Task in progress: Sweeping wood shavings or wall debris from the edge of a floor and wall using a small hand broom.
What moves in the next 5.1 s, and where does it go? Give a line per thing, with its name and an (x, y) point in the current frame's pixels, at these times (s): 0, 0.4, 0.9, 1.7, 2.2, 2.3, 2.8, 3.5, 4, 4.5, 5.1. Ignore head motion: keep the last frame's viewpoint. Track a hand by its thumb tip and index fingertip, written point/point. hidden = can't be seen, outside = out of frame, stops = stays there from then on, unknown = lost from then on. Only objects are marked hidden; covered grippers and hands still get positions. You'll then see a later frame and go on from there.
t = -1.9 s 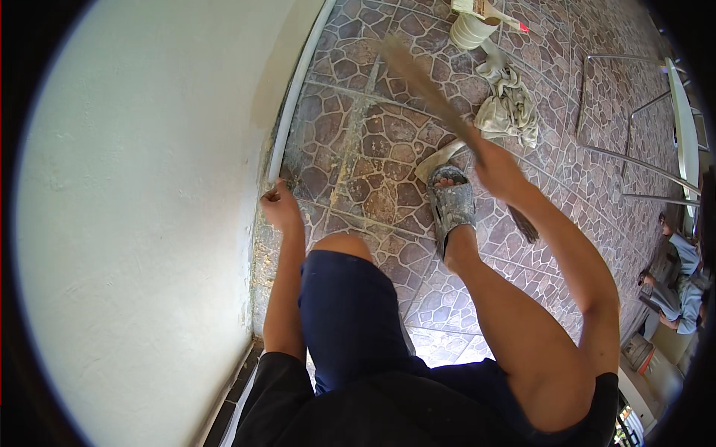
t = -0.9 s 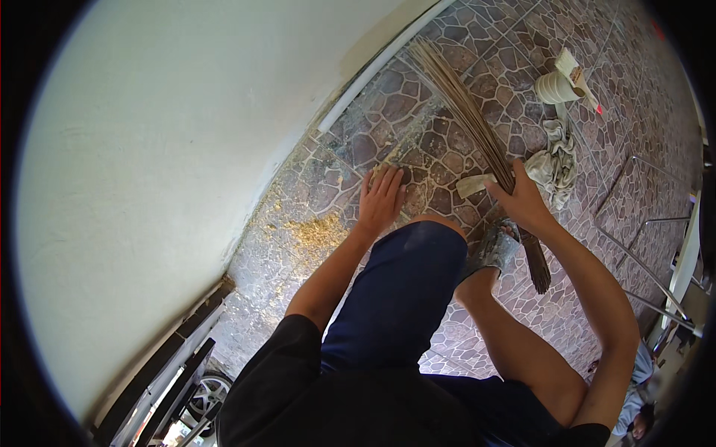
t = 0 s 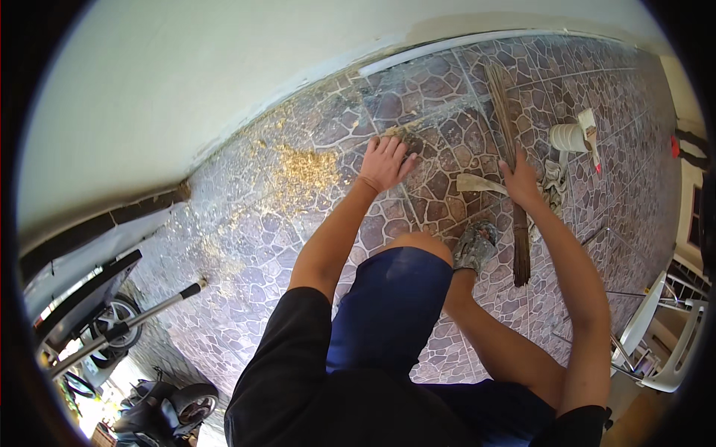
brown stick hand broom: (512, 168) (339, 196) (410, 184) (358, 204) (329, 217) (286, 239) (283, 238) (265, 212) (231, 158) (222, 147) (232, 142)
pile of yellow wood shavings: (304, 169) (289, 177) (269, 212) (269, 212) (269, 212) (275, 210) (261, 219) (198, 253) stops
left hand: (413, 159)/(406, 147) (308, 249)/(299, 248) (305, 252)/(299, 253) (303, 257)/(294, 252) (318, 254)/(308, 248) (321, 253)/(311, 247) (320, 252)/(311, 245) (313, 250)/(307, 247) (319, 245)/(313, 242) stops
right hand: (507, 160)/(519, 138) (343, 217)/(347, 191) (404, 188)/(411, 156) (341, 196)/(336, 164) (318, 222)/(305, 193) (298, 243)/(283, 218) (292, 250)/(268, 227) (263, 217)/(235, 205) (224, 174)/(206, 172) (203, 171)/(202, 172) (213, 162)/(204, 165)

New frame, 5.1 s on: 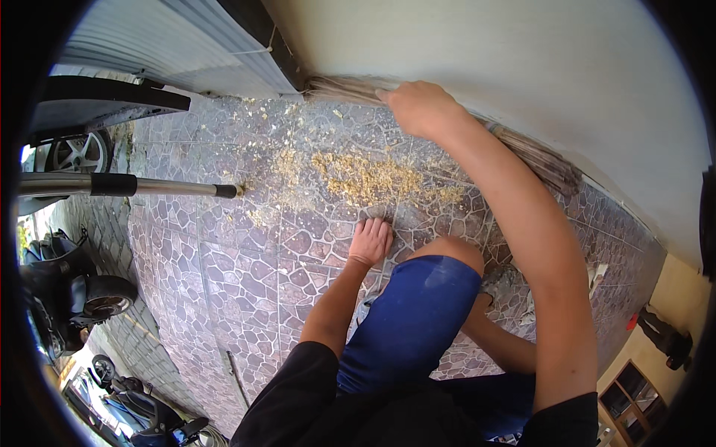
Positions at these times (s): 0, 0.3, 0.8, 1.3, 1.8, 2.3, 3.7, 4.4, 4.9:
brown stick hand broom: (447, 114) (456, 117) (445, 119) (452, 103) (441, 109) (450, 102) (437, 196) (433, 191) (397, 227)
pile of yellow wood shavings: (368, 179) (368, 179) (368, 179) (368, 179) (368, 179) (368, 179) (368, 179) (368, 179) (384, 182)
right hand: (416, 108)/(388, 95) (447, 125)/(408, 102) (430, 120)/(397, 98) (424, 102)/(390, 87) (411, 105)/(376, 92) (425, 102)/(391, 89) (439, 203)/(421, 175) (432, 195)/(415, 164) (403, 227)/(391, 199)

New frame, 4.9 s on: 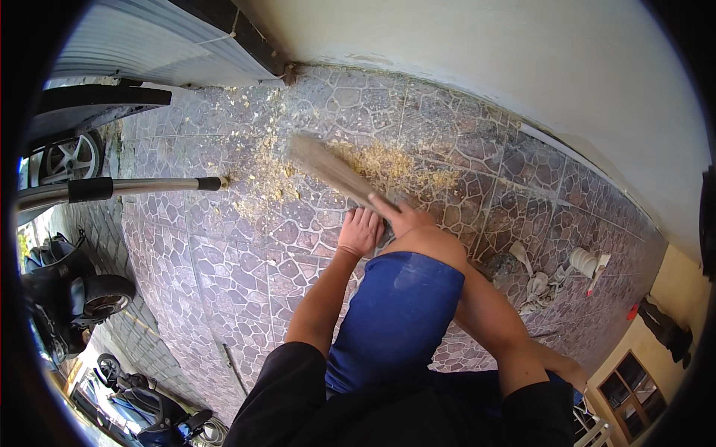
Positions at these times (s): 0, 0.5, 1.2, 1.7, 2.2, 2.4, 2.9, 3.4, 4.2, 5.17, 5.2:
brown stick hand broom: (392, 213) (387, 194) (421, 202) (375, 210) (387, 191) (362, 209) (380, 176) (379, 221) (394, 247) (385, 231) (369, 242)
pile of yellow wood shavings: (369, 167) (358, 167) (369, 165) (388, 165) (366, 170) (369, 165) (367, 167) (365, 167) (329, 172) (306, 183) (296, 182)
left hand: (380, 224)/(376, 216) (380, 222)/(374, 218) (393, 222)/(388, 214) (393, 220)/(389, 208) (381, 228)/(380, 212) (383, 224)/(380, 210) (387, 224)/(384, 211) (384, 225)/(380, 213) (354, 235)/(352, 233) (342, 266)/(341, 267) (336, 264)/(336, 266)
right hand: (398, 213)/(385, 184) (392, 209)/(368, 183) (415, 210)/(418, 174) (381, 210)/(386, 173) (380, 204)/(374, 168) (359, 215)/(340, 185) (377, 183)/(361, 151) (386, 237)/(364, 206) (465, 239)/(489, 224) (402, 226)/(412, 202) (379, 231)/(384, 206)

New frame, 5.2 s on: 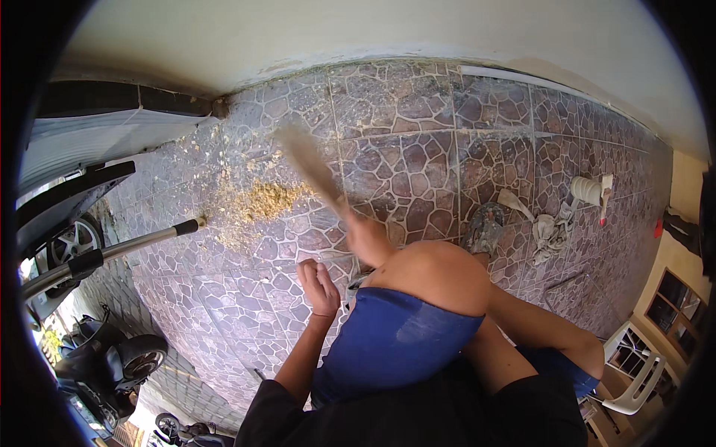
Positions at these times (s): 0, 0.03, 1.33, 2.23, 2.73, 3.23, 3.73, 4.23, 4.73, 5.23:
brown stick hand broom: (352, 222) (341, 238) (402, 171) (302, 274) (319, 266) (261, 263) (262, 234) (409, 196) (252, 265) (381, 160)
pile of yellow wood shavings: (262, 202) (253, 204) (250, 216) (249, 218) (224, 224) (218, 235) (213, 243) (213, 243) (219, 236) (226, 234)
left hand: (320, 268)/(320, 270) (314, 268)/(315, 270) (399, 209)/(384, 199) (301, 292)/(292, 300) (320, 296)/(310, 304) (269, 283)/(269, 297) (268, 247)/(267, 263) (410, 204)/(388, 211) (259, 282)/(262, 298) (382, 165)/(365, 182)
right hand: (369, 212)/(369, 185) (349, 224)/(343, 198) (403, 154)/(425, 135) (364, 244)/(380, 246) (357, 250)/(372, 256) (388, 209)/(390, 222) (426, 177)/(416, 191) (445, 201)/(427, 207) (476, 198)/(462, 202) (472, 198)/(457, 200)

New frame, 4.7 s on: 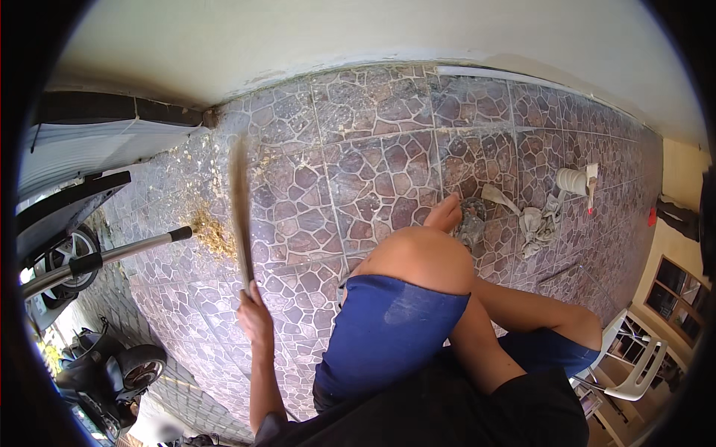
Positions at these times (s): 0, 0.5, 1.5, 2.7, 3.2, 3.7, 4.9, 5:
brown stick hand broom: (246, 266) (367, 162) (252, 258) (239, 271) (411, 211) (265, 261) (346, 179) (287, 209)
pile of yellow wood shavings: (215, 237) (222, 236) (215, 237) (185, 264) (190, 247) stops
left hand: (253, 282)/(257, 298) (368, 166)/(353, 183) (259, 280)/(260, 294) (247, 280)/(253, 293) (412, 212)/(393, 218) (274, 283)/(273, 294) (351, 186)/(339, 202) (289, 217)/(287, 230)
right hand: (462, 195)/(449, 199) (458, 195)/(444, 198) (403, 187)/(394, 197) (356, 192)/(353, 205) (399, 187)/(394, 193) (420, 187)/(411, 192) (403, 185)/(391, 187) (404, 182)/(392, 183)

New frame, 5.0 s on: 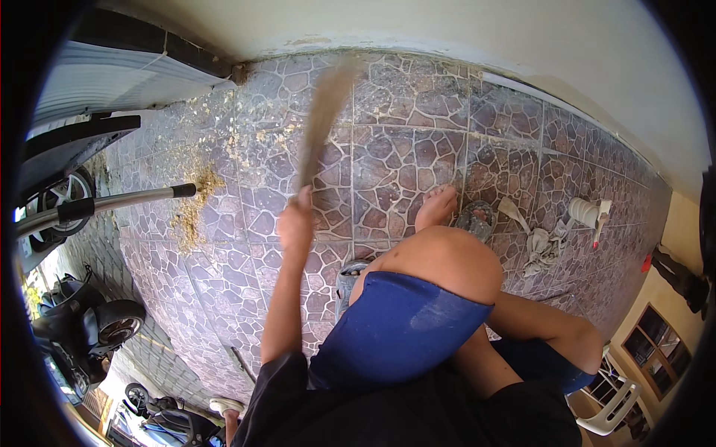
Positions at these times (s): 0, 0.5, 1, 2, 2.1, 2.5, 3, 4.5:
brown stick hand broom: (305, 182) (392, 168) (309, 203) (420, 157) (383, 153) (357, 176) (297, 195) (249, 226)
left hand: (307, 191)/(300, 203) (389, 184)/(370, 194) (308, 222)/(300, 238) (409, 175)/(386, 179) (384, 168)/(365, 180) (346, 204)/(329, 218) (295, 224)/(291, 242) (266, 259)/(278, 271)
right hand: (433, 179)/(418, 177) (437, 168)/(432, 164) (418, 146)/(422, 141) (442, 127)/(459, 118) (395, 116)/(410, 100) (365, 150)/(388, 129) (295, 165)/(317, 133) (237, 220)/(234, 188)

